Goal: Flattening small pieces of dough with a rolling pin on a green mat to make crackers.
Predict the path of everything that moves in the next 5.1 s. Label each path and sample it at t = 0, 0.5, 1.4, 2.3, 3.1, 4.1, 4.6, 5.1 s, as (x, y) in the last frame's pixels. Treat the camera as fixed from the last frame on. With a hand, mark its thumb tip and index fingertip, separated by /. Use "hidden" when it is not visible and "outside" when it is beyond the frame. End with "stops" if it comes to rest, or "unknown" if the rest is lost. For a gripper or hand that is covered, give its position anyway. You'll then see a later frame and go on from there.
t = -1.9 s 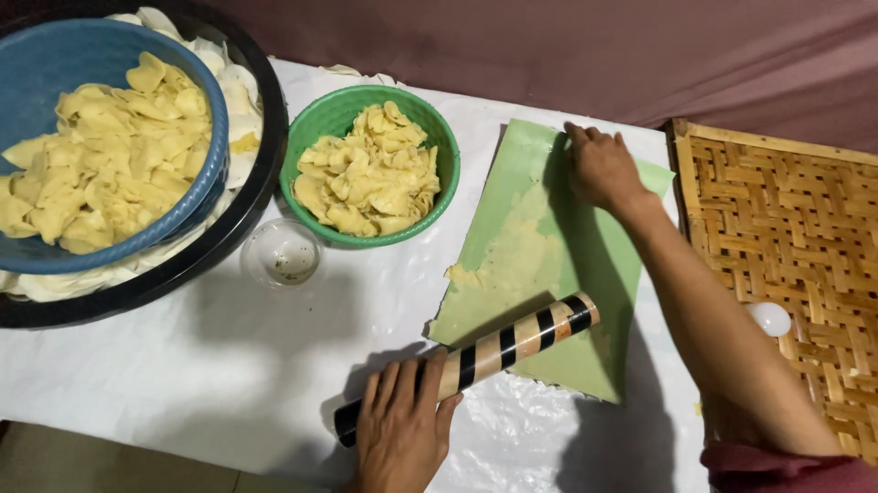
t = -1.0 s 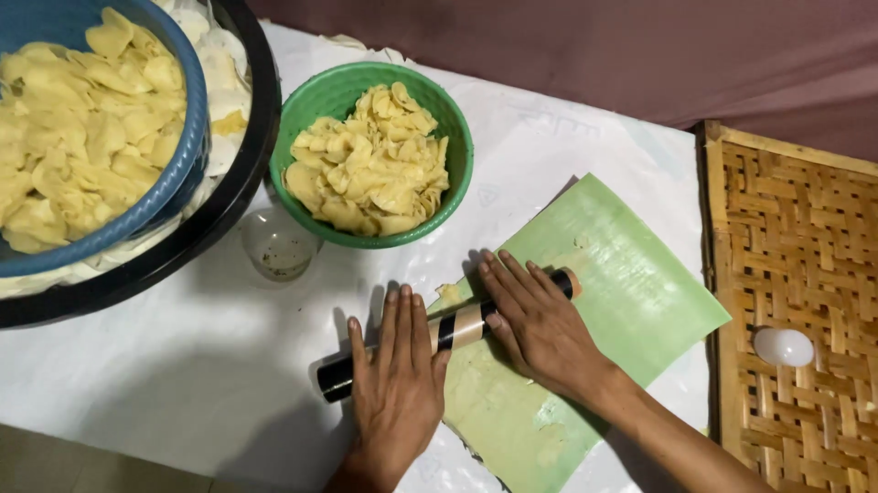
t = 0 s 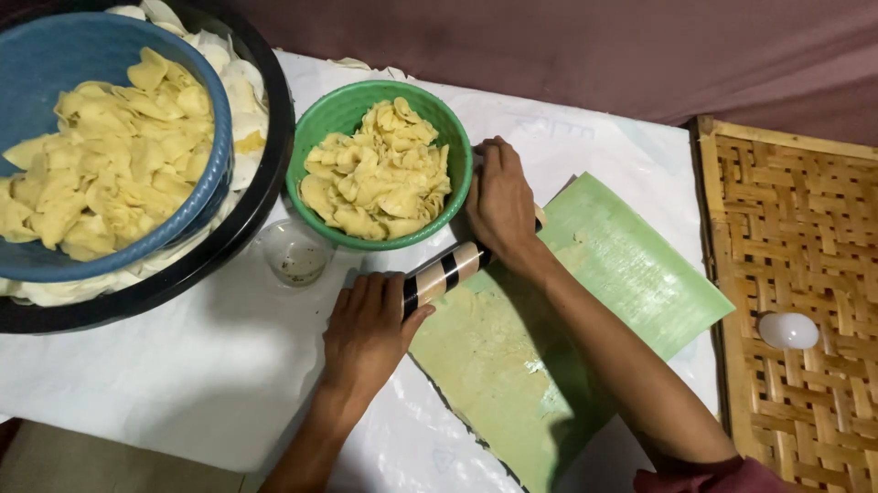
black-striped rolling pin: (439, 275) (432, 250) (419, 289) (464, 292) (568, 319) (565, 330) (560, 323) (559, 323)
small dough piece: hidden hidden hidden (624, 194) (619, 360) hidden hidden hidden
left hand: (432, 308)/(398, 285) (404, 320)/(370, 289) (426, 366)/(401, 360) (456, 370)/(425, 336) (539, 369)/(514, 330) (569, 345)/(562, 297) (565, 304)/(560, 261) (560, 311)/(564, 262)
right hand: (478, 179)/(479, 153) (452, 274)/(455, 279) (452, 254)/(451, 249) (617, 196)/(624, 184) (625, 403)/(628, 387) (634, 313)/(652, 284) (628, 297)/(655, 262) (629, 308)/(663, 271)

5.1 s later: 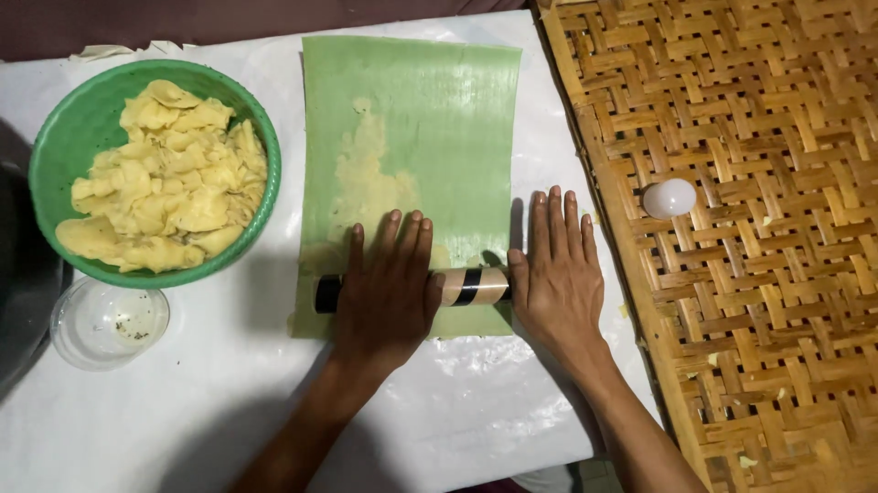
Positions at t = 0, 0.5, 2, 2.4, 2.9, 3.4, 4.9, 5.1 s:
black-striped rolling pin: (444, 288) (448, 281) (443, 317) (446, 342) (453, 388) (448, 404) (439, 400) (437, 400)
left hand: (441, 275)/(431, 221) (447, 267)/(433, 222) (453, 302)/(435, 255) (451, 365)/(439, 313) (438, 423)/(445, 396) (429, 407)/(427, 398) (434, 417)/(431, 395) (435, 421)/(426, 407)
right hand: (511, 248)/(538, 195) (509, 241)/(536, 198) (509, 274)/(534, 221) (520, 338)/(546, 283) (539, 465)/(568, 357) unknown

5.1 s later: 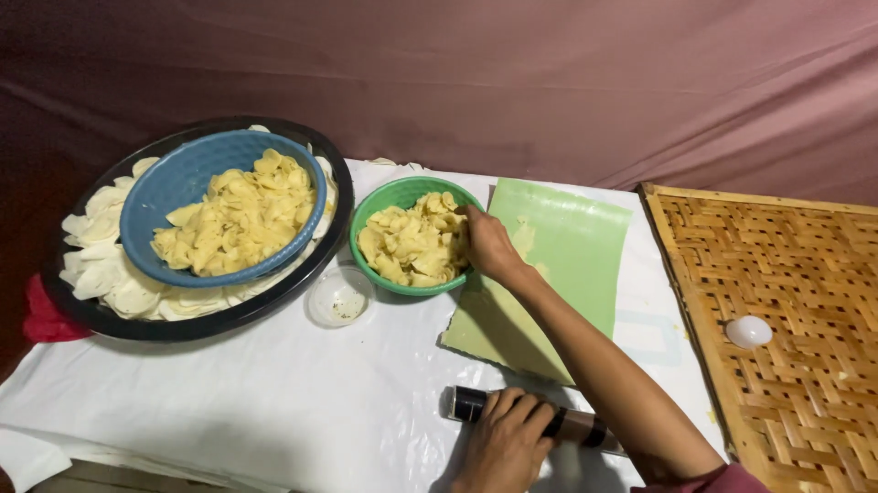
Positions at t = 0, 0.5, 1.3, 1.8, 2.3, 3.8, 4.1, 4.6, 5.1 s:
black-striped rolling pin: (556, 422) (566, 418) (478, 428) (487, 365) (498, 367) (505, 361) (512, 361) (525, 359) (575, 366)
small dough piece: hidden hidden (638, 408) (679, 419) hidden (605, 374) (593, 387) (584, 399) (575, 390)
left hand: (549, 442)/(547, 423) (555, 437)/(554, 396) (471, 456)/(453, 415) (480, 414)/(459, 393) (494, 413)/(479, 402) (497, 408)/(486, 392) (502, 408)/(489, 390) (511, 408)/(496, 388) (560, 385)/(556, 356)
right hand: (468, 228)/(459, 220) (554, 251)/(532, 250) (637, 407)/(653, 432) (695, 429)/(676, 411) (673, 392)/(662, 400) (639, 373)/(624, 346) (622, 393)/(624, 371) (613, 418)/(606, 385) (651, 452)/(655, 436)

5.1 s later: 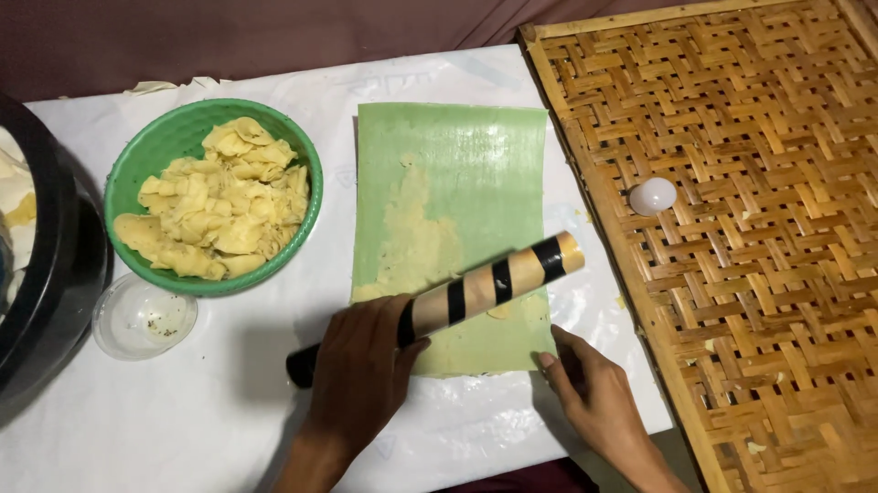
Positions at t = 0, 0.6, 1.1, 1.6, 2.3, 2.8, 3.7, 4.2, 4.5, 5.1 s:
black-striped rolling pin: (439, 308) (464, 299) (459, 287) (455, 273) (450, 228) (454, 248) (443, 270) (446, 281) (445, 279) (454, 279)
left hand: (424, 338)/(414, 303) (450, 315)/(456, 281) (464, 287)/(443, 240) (460, 249)/(441, 196) (446, 149)/(422, 129) (462, 274)/(447, 228) (446, 256)/(426, 211) (454, 273)/(428, 223) (457, 262)/(426, 206) (455, 304)/(440, 252)
right hand: (546, 357)/(553, 332) (509, 309)/(515, 264) (501, 283)/(506, 238) (496, 253)/(506, 204) (517, 142)/(536, 105) (526, 174)/(524, 163) (493, 226)/(509, 174) (493, 242)/(510, 192) (493, 230)/(515, 176) (487, 289)/(488, 242)

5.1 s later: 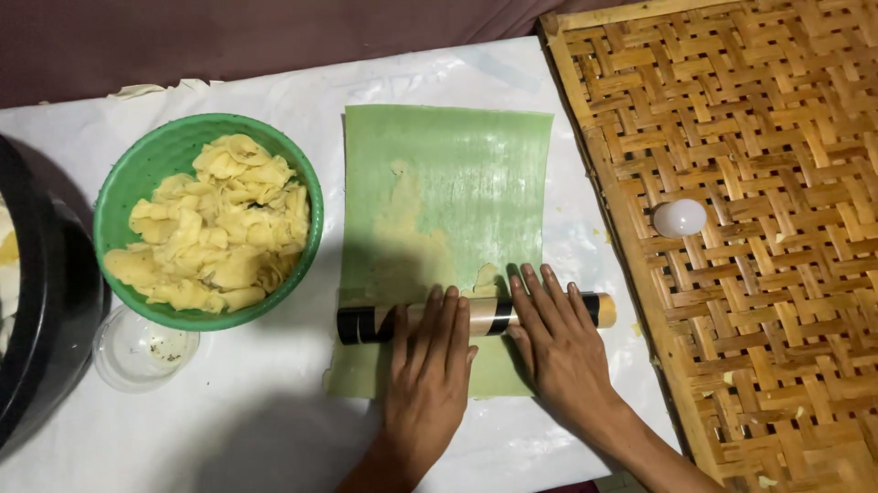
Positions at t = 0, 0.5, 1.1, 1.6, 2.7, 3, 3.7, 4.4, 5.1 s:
black-striped rolling pin: (476, 318) (472, 253) (459, 271) (466, 362) (466, 314) (469, 318) (456, 249) (429, 273) (378, 309)
left hand: (476, 343)/(463, 294) (496, 231)/(459, 177) (468, 292)/(467, 252) (465, 376)/(461, 332) (481, 294)/(451, 232) (466, 331)/(457, 279) (462, 197)/(422, 149) (406, 304)/(403, 308) (389, 332)/(358, 298)
right hand: (510, 327)/(514, 278) (504, 193)/(521, 146) (532, 229)/(531, 205) (524, 366)/(520, 330) (507, 290)/(529, 230) (504, 300)/(530, 242) (486, 194)/(508, 144) (322, 243)/(321, 216) (401, 254)/(400, 232)

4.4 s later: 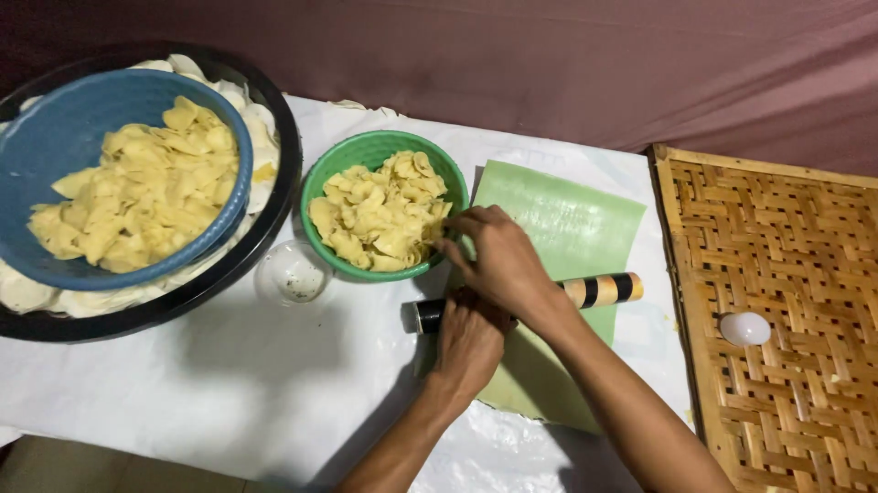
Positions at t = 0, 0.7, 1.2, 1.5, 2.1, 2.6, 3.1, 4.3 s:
black-striped rolling pin: (528, 301) (487, 313) (502, 299) (496, 305) (508, 309) (553, 377) (559, 365) (562, 357)
small dough piece: hidden (549, 261) (543, 327) (540, 328) (556, 340) stops
left hand: (501, 322)/(495, 325) (489, 336)/(475, 298) (482, 336)/(462, 302) (476, 339)/(458, 305) (483, 348)/(470, 310) (526, 385)/(544, 352) (540, 381)/(548, 331) (555, 361)/(548, 306)
right hand: (456, 247)/(459, 227) (542, 266)/(542, 250) (542, 341)/(546, 334) (542, 363)/(534, 339) (529, 428)/(536, 393) (585, 462)/(599, 425) (607, 395)/(609, 352) (598, 381)/(623, 335)

